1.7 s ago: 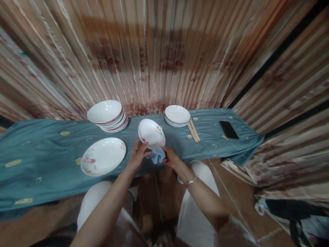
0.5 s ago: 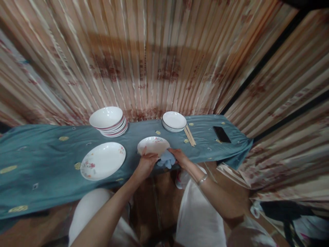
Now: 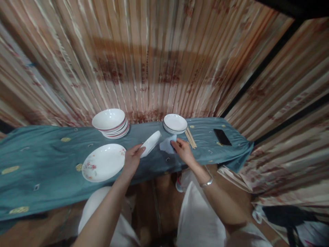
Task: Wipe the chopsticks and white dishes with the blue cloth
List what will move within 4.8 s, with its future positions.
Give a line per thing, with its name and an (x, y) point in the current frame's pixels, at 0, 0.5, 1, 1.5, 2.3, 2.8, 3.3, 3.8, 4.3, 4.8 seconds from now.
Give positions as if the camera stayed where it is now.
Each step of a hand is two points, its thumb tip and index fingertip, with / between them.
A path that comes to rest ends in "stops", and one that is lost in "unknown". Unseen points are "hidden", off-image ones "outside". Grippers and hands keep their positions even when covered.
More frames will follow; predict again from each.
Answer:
light blue cloth: (169, 144) (149, 131) (141, 133) (147, 128) (155, 133) (158, 128) (146, 131) (155, 127) (159, 129) (162, 126)
left hand: (146, 147)/(146, 146) (144, 145)/(143, 144) (141, 142)/(140, 141) (141, 140)/(140, 141) (136, 142)/(135, 146) (141, 142)/(144, 142) (144, 140)/(145, 140) (144, 139)/(145, 141) (143, 140)/(144, 142) (145, 143)/(144, 145)
right hand: (171, 141)/(173, 147) (151, 146)/(147, 136) (143, 144)/(139, 136) (148, 138)/(146, 129) (157, 138)/(156, 133) (161, 134)/(159, 129) (146, 145)/(144, 134) (156, 135)/(155, 126) (162, 133)/(159, 130) (165, 130)/(161, 129)

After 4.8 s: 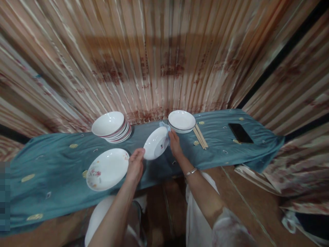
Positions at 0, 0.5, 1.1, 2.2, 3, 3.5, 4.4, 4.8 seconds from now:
small white floral dish: (156, 143) (158, 142) (150, 149) (144, 151) (143, 150) (144, 149) (152, 144) (151, 145)
light blue cloth: (166, 126) (166, 125) (154, 131) (150, 135) (157, 137) (159, 142) (163, 129) (160, 131)
left hand: (145, 149)/(145, 151) (148, 151)/(148, 150) (142, 146)/(143, 142) (136, 149)/(136, 150) (132, 150)/(132, 152) (130, 150)/(130, 152) (143, 152)/(143, 148) (141, 151)/(141, 146)
right hand: (169, 131)/(165, 129) (168, 131)/(166, 125) (156, 143)/(155, 131) (149, 149)/(148, 136) (156, 146)/(159, 134) (157, 147)/(160, 137) (164, 137)/(164, 127) (162, 139)/(161, 129)

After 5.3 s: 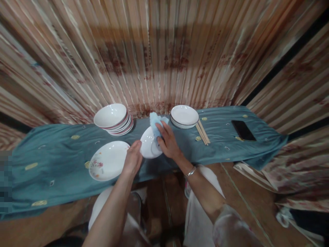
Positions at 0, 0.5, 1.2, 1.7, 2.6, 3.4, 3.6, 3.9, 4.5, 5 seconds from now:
small white floral dish: (152, 141) (153, 142) (150, 141) (147, 141) (144, 138) (143, 137) (143, 137) (143, 137) (147, 136) (150, 135)
light blue cloth: (157, 123) (148, 127) (159, 125) (159, 131) (158, 139) (151, 148) (151, 150) (149, 152) (143, 150) (142, 143)
left hand: (143, 141)/(143, 141) (143, 141)/(143, 142) (139, 140)/(139, 144) (135, 142)/(137, 142) (130, 139)/(134, 134) (130, 139)/(134, 133) (129, 139)/(134, 133) (129, 139)/(134, 134) (135, 138)/(136, 139) (139, 140)/(138, 140)
right hand: (159, 138)/(156, 125) (150, 142)/(147, 131) (159, 133)/(159, 124) (159, 136)/(160, 128) (151, 148)/(159, 139) (144, 168)/(152, 150) (142, 171)/(149, 152) (143, 174)/(147, 154) (143, 169)/(142, 154) (143, 161)/(140, 148)

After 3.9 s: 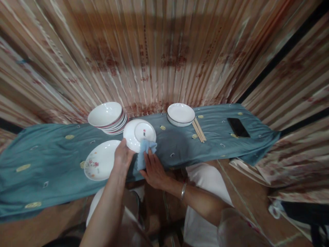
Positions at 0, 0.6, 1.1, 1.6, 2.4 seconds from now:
small white floral dish: (140, 136) (143, 135) (146, 134) (150, 133) (150, 135)
light blue cloth: (145, 150) (140, 148) (139, 142) (141, 134) (159, 119)
left hand: (125, 138)/(130, 133) (131, 137)/(133, 138) (135, 138)/(135, 139) (138, 137)/(138, 138) (141, 136)/(140, 140)
right hand: (140, 172)/(144, 153) (140, 168)/(139, 153) (140, 160)/(136, 146) (142, 150)/(139, 136) (156, 130)/(156, 120)

